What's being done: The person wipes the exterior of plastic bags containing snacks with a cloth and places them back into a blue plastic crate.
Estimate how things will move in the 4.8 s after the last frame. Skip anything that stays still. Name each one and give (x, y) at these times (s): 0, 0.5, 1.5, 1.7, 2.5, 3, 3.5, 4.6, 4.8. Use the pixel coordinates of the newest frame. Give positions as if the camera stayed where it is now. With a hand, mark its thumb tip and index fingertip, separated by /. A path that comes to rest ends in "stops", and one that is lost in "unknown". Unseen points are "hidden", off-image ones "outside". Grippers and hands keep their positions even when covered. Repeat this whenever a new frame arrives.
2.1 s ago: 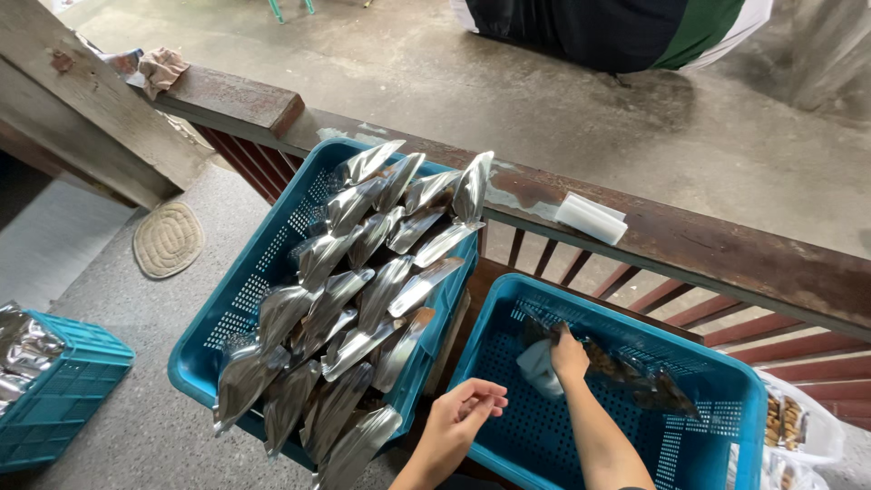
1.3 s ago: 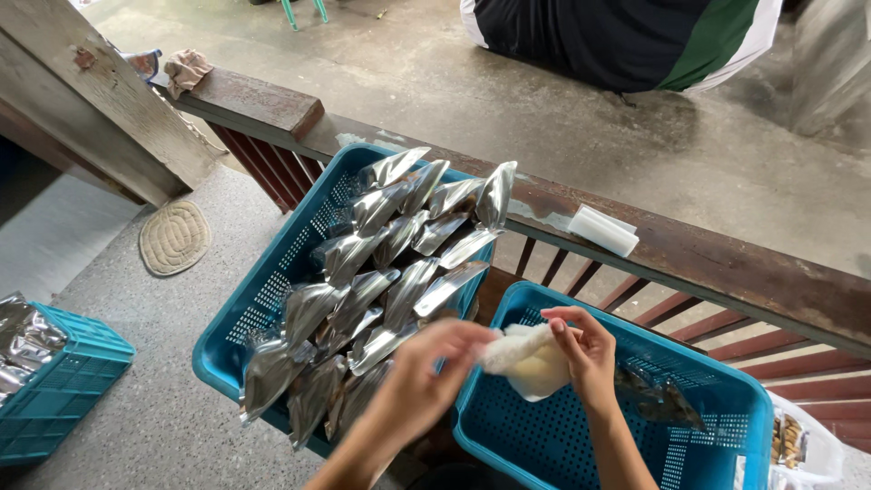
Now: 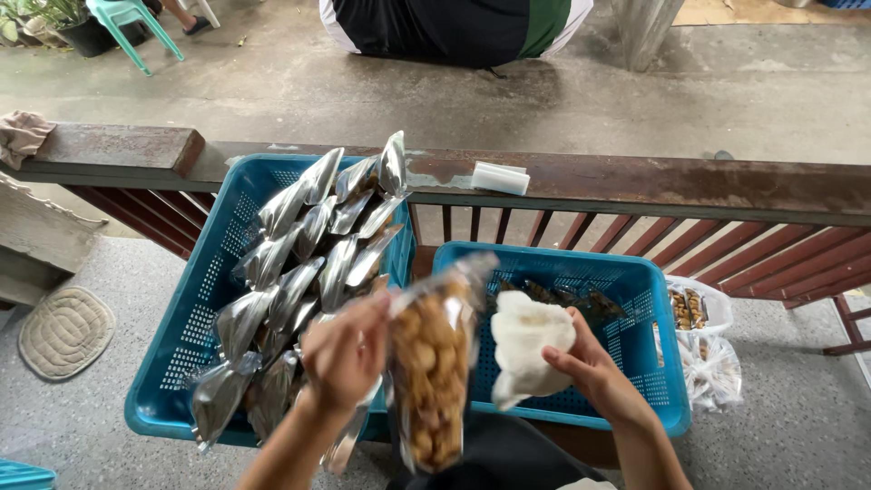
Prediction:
white cloth: (528, 347) (521, 351) (582, 306) (573, 281) (562, 361) (536, 306) (542, 350) (523, 297) (543, 315)
silver snack pouch: (433, 367) (459, 399) (506, 371) (509, 380) (518, 384) (514, 385) (509, 388) (501, 387) (495, 385)
left hand: (385, 307)/(385, 294) (441, 319)/(438, 322) (502, 290)/(495, 283) (511, 300)/(505, 290) (498, 315)/(523, 293) (494, 309)/(517, 284) (497, 298)/(511, 289) (483, 300)/(502, 296) (472, 301)/(492, 295)
right hand: (549, 350)/(545, 313) (526, 345)/(541, 335) (600, 301)/(581, 296) (558, 341)/(551, 322) (544, 314)/(542, 286) (531, 330)/(519, 296) (532, 337)/(495, 302) (534, 321)/(517, 296) (564, 320)/(547, 298)

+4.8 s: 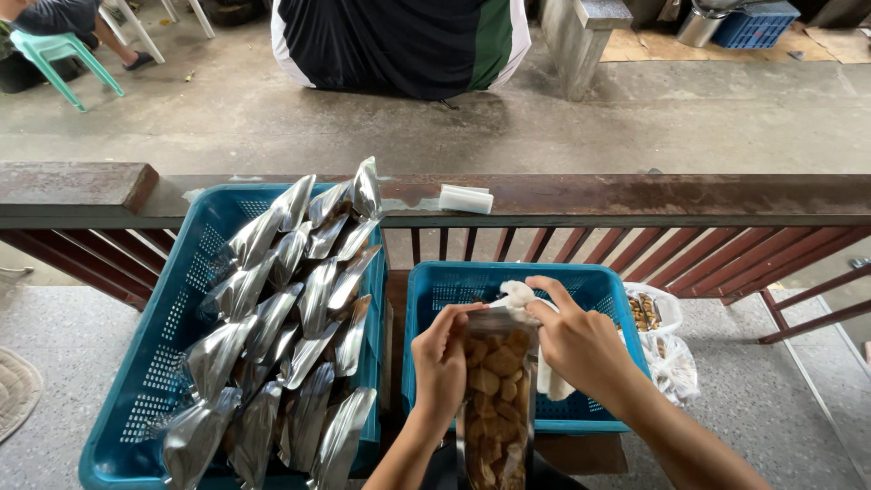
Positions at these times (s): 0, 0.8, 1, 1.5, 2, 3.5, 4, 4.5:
white cloth: (533, 327) (520, 366) (515, 359) (514, 362) (520, 326) (483, 338) (515, 368) (525, 372)
silver snack pouch: (497, 399) (496, 415) (493, 412) (502, 410) (490, 378) (437, 321) (437, 298) (460, 295)
left hand: (467, 318)/(486, 309) (473, 315)/(483, 313) (468, 316)/(479, 313) (483, 317)/(489, 316) (449, 305)/(449, 301) (440, 362)/(472, 321) (377, 317)/(415, 284) (420, 295)/(463, 274)
right hand: (555, 330)/(536, 310) (513, 333)/(494, 315) (522, 341)/(512, 316) (506, 325)/(506, 313) (540, 327)/(529, 298) (444, 355)/(471, 292) (489, 354)/(511, 319) (501, 438)/(491, 397)

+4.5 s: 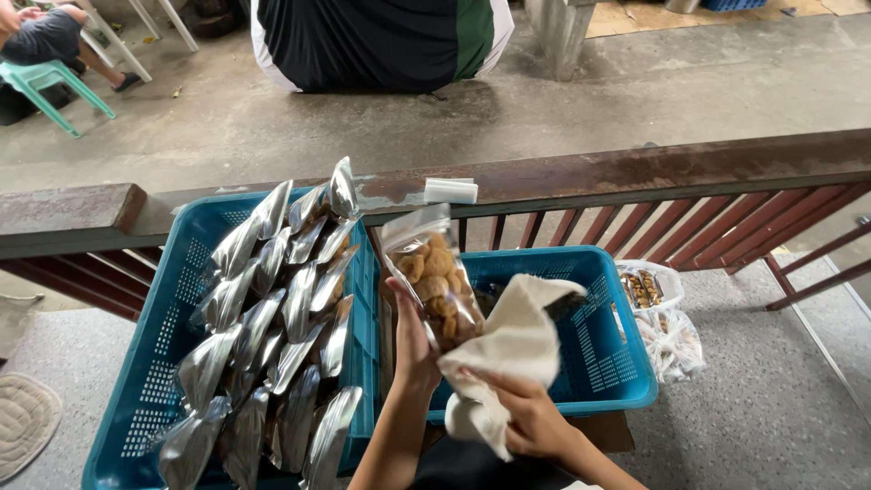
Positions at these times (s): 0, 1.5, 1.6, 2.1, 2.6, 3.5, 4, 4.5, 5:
white cloth: (506, 354) (597, 406) (594, 399) (521, 366) (465, 352) (470, 328) (467, 321) (477, 338) (476, 350)
silver snack pouch: (433, 283) (466, 345) (485, 358) (481, 322) (441, 317) (431, 307) stops
left hand: (392, 287)/(438, 263) (443, 326)/(462, 302) (474, 346)/(490, 320) (467, 315)/(449, 297) (447, 305)/(444, 303) (443, 281)/(435, 280) (430, 312)/(432, 298) (281, 277)/(265, 268) (245, 258)/(216, 255)
right hand: (487, 420)/(474, 381) (562, 336)/(567, 307) (549, 341)/(552, 280) (492, 328)/(482, 295) (457, 324)/(445, 298) (495, 296)/(472, 311) (480, 304)/(472, 301) (464, 336)/(456, 335) (468, 350)/(459, 346)

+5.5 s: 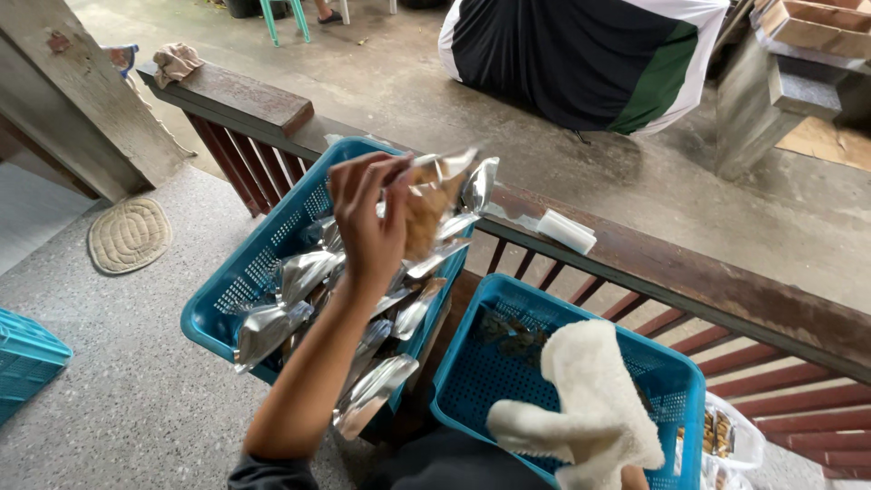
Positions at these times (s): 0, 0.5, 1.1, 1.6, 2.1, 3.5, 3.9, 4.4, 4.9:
white cloth: (585, 406) (613, 414) (605, 398) (565, 402) (569, 403) (634, 397) (569, 407) (566, 400) (591, 402)
silver snack pouch: (426, 207) (526, 426) (536, 455) (514, 457) (515, 449) (527, 430) (523, 450) (522, 449) (513, 424)
left hand: (406, 179)/(404, 165) (545, 344)/(551, 342) (585, 372)/(583, 360) (539, 354)/(559, 354) (548, 352)/(571, 346) (532, 354)/(531, 355) (535, 369)/(546, 361) (538, 363)/(546, 361) (514, 333)/(519, 345)
right hand: (565, 389)/(559, 372) (622, 403)/(624, 379) (590, 434)/(605, 377) (563, 396)/(556, 370) (578, 407)/(560, 374) (631, 383)/(636, 355) (572, 390)/(595, 405) (559, 394)/(582, 402) (587, 394)/(575, 389)

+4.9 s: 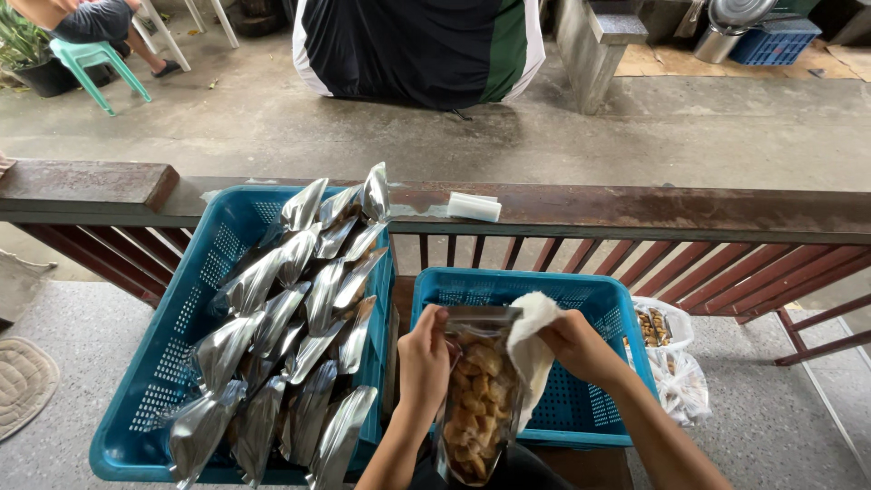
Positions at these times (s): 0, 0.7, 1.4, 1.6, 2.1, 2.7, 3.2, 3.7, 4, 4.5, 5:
white cloth: (532, 343) (496, 332) (466, 329) (474, 306) (475, 340) (484, 338) (486, 389) (480, 353) (479, 366) (497, 369) (500, 404)
silver snack pouch: (478, 395) (469, 289) (446, 276) (451, 301) (431, 294) (421, 285) (475, 292) (470, 293) (468, 287) (471, 297) (483, 309)
left hand: (443, 313)/(452, 322) (457, 345)/(473, 299) (430, 317)/(455, 283) (454, 357)/(474, 309) (416, 337)/(435, 305) (395, 314)/(418, 291) (432, 279)/(423, 273) (445, 317)/(477, 301) (458, 316)/(469, 292) (462, 338)/(479, 314) (458, 316)/(471, 284)
right hand: (526, 338)/(515, 338) (466, 359)/(483, 287) (464, 352)/(480, 305) (453, 329)/(490, 263) (453, 358)/(491, 304) (463, 364)/(498, 312) (536, 359)/(526, 347) (460, 357)/(472, 298) (472, 324)/(489, 276) (480, 317)/(493, 267) (481, 389)/(520, 325)

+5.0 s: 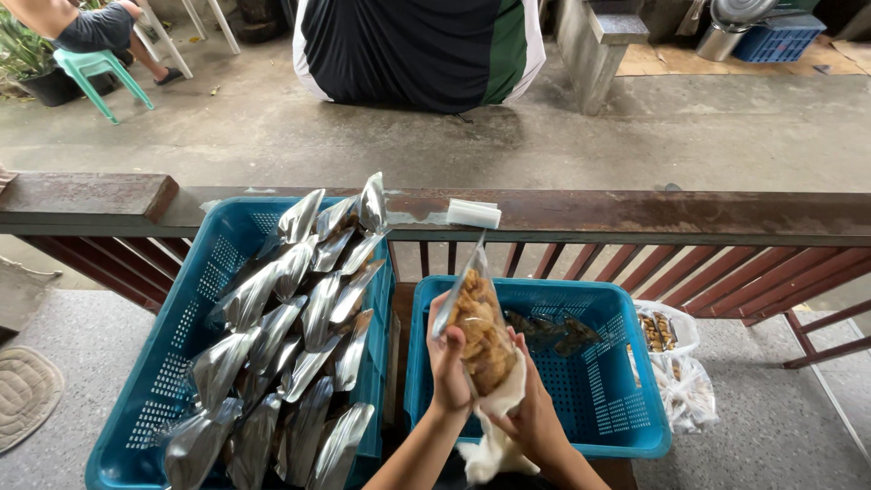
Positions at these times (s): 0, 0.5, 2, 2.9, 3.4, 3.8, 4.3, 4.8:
white cloth: (498, 419) (586, 405) (466, 376) (472, 371) (445, 390) (462, 383) (453, 345) (490, 395)
silver snack pouch: (479, 324) (489, 362) (449, 338) (433, 349) (433, 349) (433, 349) hidden hidden
silver snack pouch: (248, 298) (248, 298) (248, 298) (248, 298) (248, 298) (239, 299) (249, 290) (428, 427)
left hand: (453, 333)/(468, 297) (457, 333)/(490, 313) (446, 323)/(437, 316) (465, 339)/(461, 337) (344, 313)/(337, 304) (245, 324)/(203, 302) (198, 291)/(197, 290) (385, 337)/(386, 331)
right hand: (478, 403)/(519, 337) (645, 342)/(597, 317) (456, 331)/(449, 317) (480, 344)/(472, 343) (486, 352)/(476, 370) (478, 365)/(447, 350) (464, 370)/(474, 306) (490, 379)/(491, 336)

